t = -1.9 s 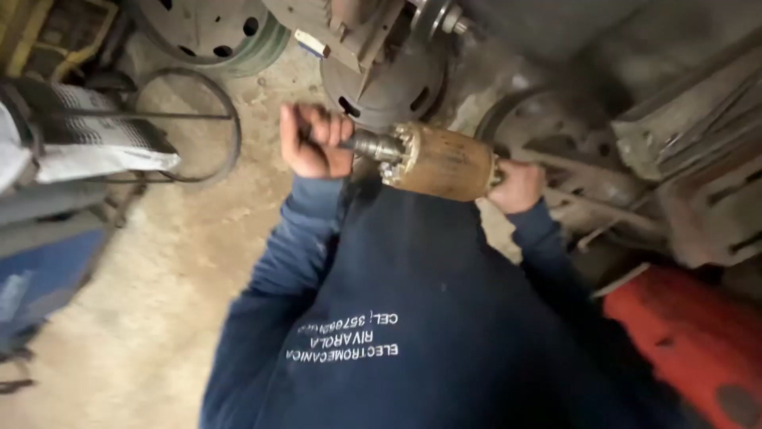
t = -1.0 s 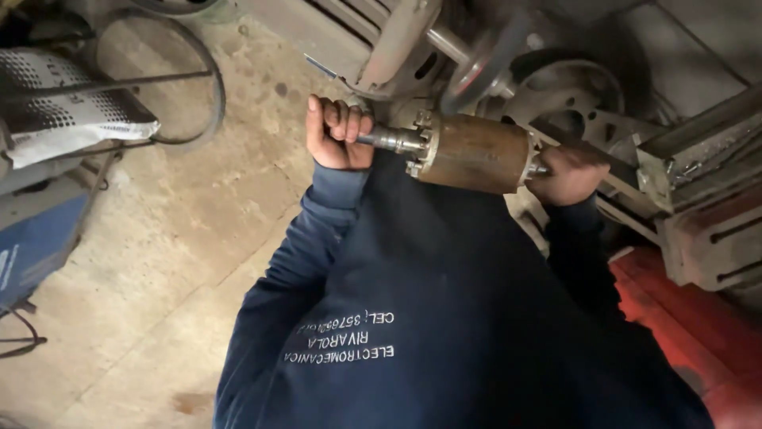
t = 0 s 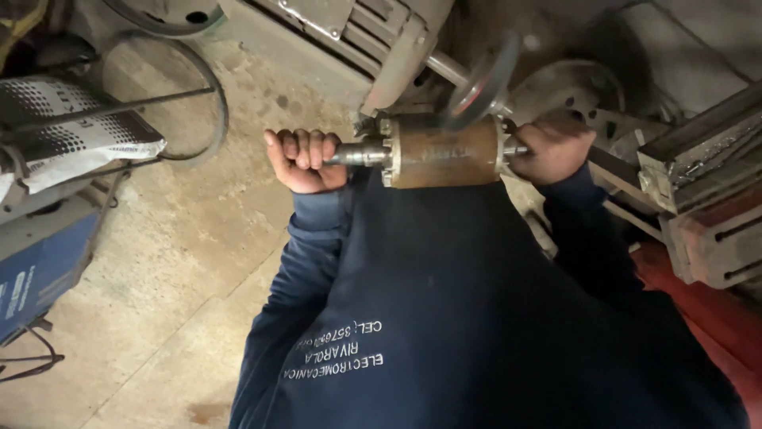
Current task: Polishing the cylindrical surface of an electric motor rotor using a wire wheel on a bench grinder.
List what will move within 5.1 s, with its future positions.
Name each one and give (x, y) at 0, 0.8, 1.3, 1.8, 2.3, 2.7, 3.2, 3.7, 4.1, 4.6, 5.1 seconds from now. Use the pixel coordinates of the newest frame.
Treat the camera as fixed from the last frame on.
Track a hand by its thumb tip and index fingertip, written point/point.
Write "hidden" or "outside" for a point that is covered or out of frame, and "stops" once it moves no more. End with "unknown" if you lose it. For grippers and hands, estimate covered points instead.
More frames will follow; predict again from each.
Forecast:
electric motor rotor with steel shaft: (445, 151) (432, 157) (457, 151) (468, 155) (445, 154) (426, 156) (456, 150) (491, 153) (440, 153) (449, 146) (475, 146)
left hand: (263, 135)/(290, 157) (257, 172)/(264, 136) (279, 143)/(305, 170) (300, 128)/(317, 158) (270, 144)/(292, 169) (252, 156)/(277, 180) (285, 123)/(303, 153) (327, 119)/(339, 151) (270, 143)/(294, 169) (275, 123)/(298, 152) (303, 109)/(323, 136)
right hand: (516, 145)/(520, 138) (508, 148)/(500, 128) (512, 146)/(522, 131) (526, 161)/(531, 143) (504, 148)/(515, 131) (497, 146)/(492, 129) (513, 139)/(522, 131) (523, 156)/(532, 137) (512, 144)/(510, 131) (513, 141)/(517, 131) (525, 150)/(539, 134)

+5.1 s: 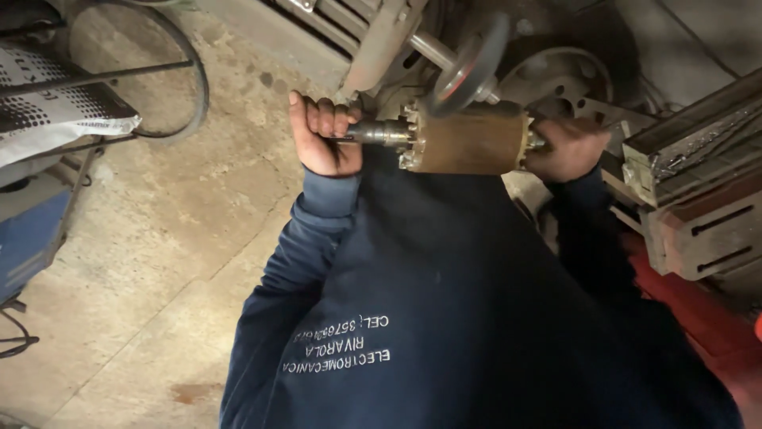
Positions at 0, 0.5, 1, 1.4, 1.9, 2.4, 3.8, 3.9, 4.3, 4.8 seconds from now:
electric motor rotor with steel shaft: (470, 138) (423, 144) (422, 146) (455, 143) (471, 149) (438, 143) (464, 142) (459, 139) (437, 132) (422, 134)
left hand: (288, 98)/(311, 128) (240, 133)/(267, 151) (231, 152)/(254, 147) (257, 126)/(300, 153) (284, 115)/(316, 147) (241, 139)/(283, 161) (288, 98)/(306, 129) (281, 99)/(299, 130) (256, 109)/(280, 139) (235, 114)/(264, 143)
right hand: (521, 141)/(536, 125) (497, 142)/(493, 124) (494, 138)/(489, 125) (520, 144)/(523, 129) (526, 158)/(531, 140) (501, 144)/(502, 118) (525, 148)/(529, 129) (518, 144)/(520, 120) (501, 134)/(502, 115) (496, 130)/(487, 110)

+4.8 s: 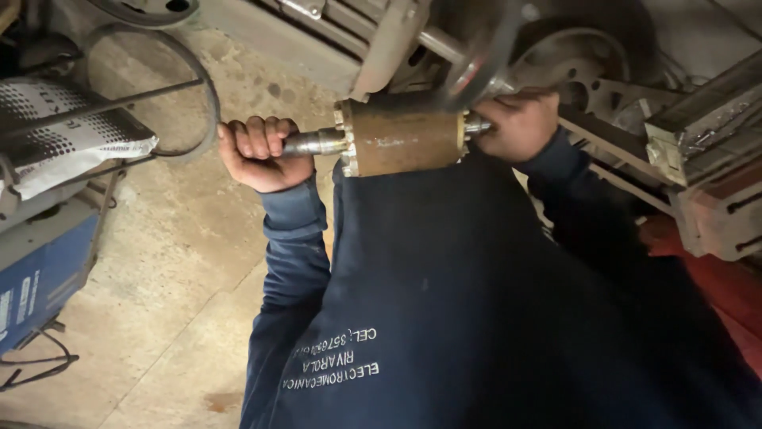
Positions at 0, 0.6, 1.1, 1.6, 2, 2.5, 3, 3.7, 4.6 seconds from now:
electric motor rotor with steel shaft: (405, 135) (444, 134) (451, 134) (418, 139) (428, 137) (447, 143) (449, 141) (407, 143) (441, 144)
left hand: (216, 128)/(247, 155) (266, 100)/(283, 130) (274, 100)/(291, 129) (212, 154)/(249, 154) (222, 147)/(263, 149) (257, 115)/(285, 143) (273, 122)/(291, 150) (227, 141)/(254, 166) (267, 109)/(287, 140)
right hand: (483, 124)/(471, 105) (506, 135)/(507, 114) (500, 136)/(513, 109) (469, 132)/(475, 113) (495, 132)/(492, 117) (512, 142)/(510, 126) (516, 141)/(510, 116) (488, 133)/(464, 112) (502, 153)/(499, 127)

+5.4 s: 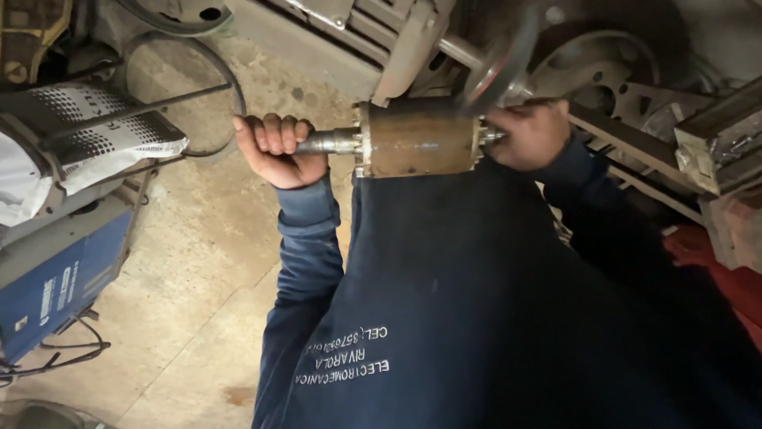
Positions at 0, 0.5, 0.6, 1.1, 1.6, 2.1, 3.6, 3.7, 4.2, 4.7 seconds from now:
electric motor rotor with steel shaft: (420, 139) (469, 132) (479, 133) (454, 136) (439, 142) (461, 139) (467, 144) (478, 145) (435, 138) (463, 143)
left hand: (234, 124)/(261, 148) (288, 89)/(309, 121) (301, 90)/(320, 117) (271, 121)/(301, 143) (248, 150)/(254, 123) (282, 112)/(308, 140) (287, 115)/(308, 144) (301, 113)/(320, 142) (241, 128)/(281, 150) (288, 110)/(306, 139)
right hand: (501, 137)/(476, 109) (532, 128)/(533, 114) (539, 143)/(543, 110) (523, 132)/(514, 115) (516, 138)/(504, 124) (531, 137)/(532, 125) (531, 148)/(532, 134) (538, 148)/(544, 136) (514, 136)/(505, 120) (525, 147)/(530, 134)

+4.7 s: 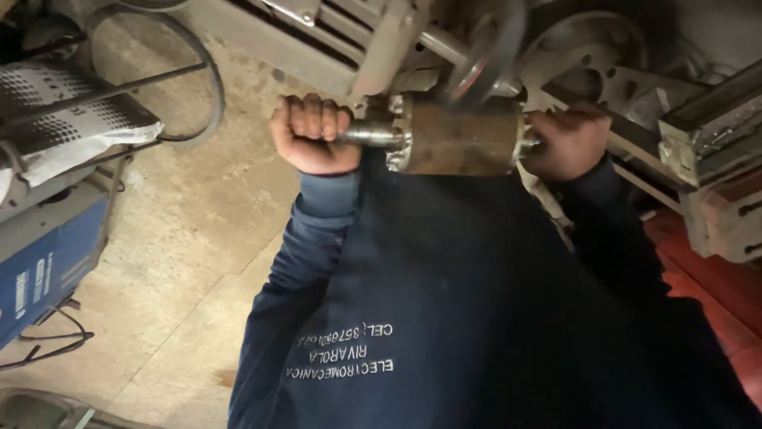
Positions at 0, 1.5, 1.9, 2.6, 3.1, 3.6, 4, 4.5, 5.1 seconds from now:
electric motor rotor with steel shaft: (462, 136) (474, 136) (414, 136) (436, 130) (431, 132) (430, 133) (406, 134) (448, 130) (436, 126)
left hand: (277, 100)/(297, 131) (303, 98)/(317, 125) (239, 112)/(259, 134) (257, 99)/(276, 120) (251, 96)/(272, 116) (248, 102)/(270, 120) (226, 106)/(251, 123) (285, 94)/(299, 104) (263, 97)/(278, 105)
right hand: (524, 140)/(530, 127) (540, 135)/(538, 119) (489, 139)/(476, 114) (505, 139)/(499, 116) (503, 147)/(492, 122) (490, 155)/(491, 125) (478, 151)/(479, 139) (511, 135)/(510, 116) (496, 148)/(498, 123)

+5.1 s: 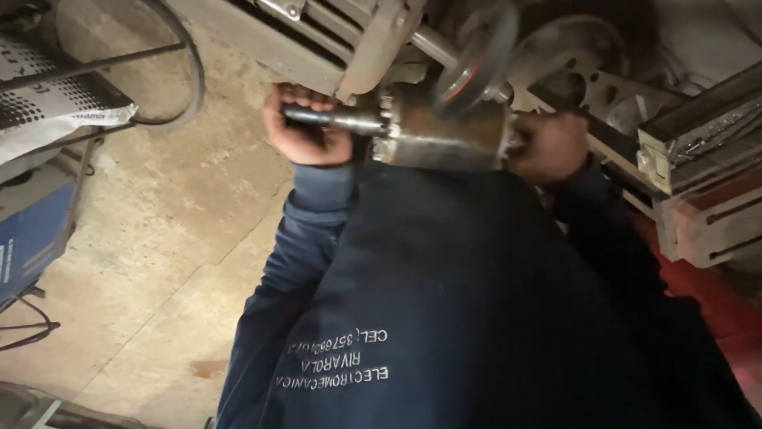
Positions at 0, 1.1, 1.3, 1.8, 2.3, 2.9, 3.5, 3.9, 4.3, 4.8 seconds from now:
electric motor rotor with steel shaft: (448, 130) (452, 136) (470, 141) (411, 129) (475, 139) (436, 126) (467, 135) (464, 140) stops
left hand: (267, 92)/(283, 102) (269, 95)/(291, 116) (293, 90)/(311, 114) (227, 104)/(249, 121) (305, 89)/(317, 111) (248, 89)/(270, 101) (288, 79)/(307, 96) (298, 85)/(315, 93) (292, 91)/(310, 99) (286, 86)/(306, 99)
right hand: (503, 154)/(506, 129) (512, 158)/(510, 130) (515, 156)/(518, 122) (461, 147)/(468, 112) (534, 160)/(544, 144) (478, 163)/(478, 119) (504, 162)/(509, 134) (510, 164)/(500, 133) (514, 170)/(497, 110) (510, 141)/(504, 129)

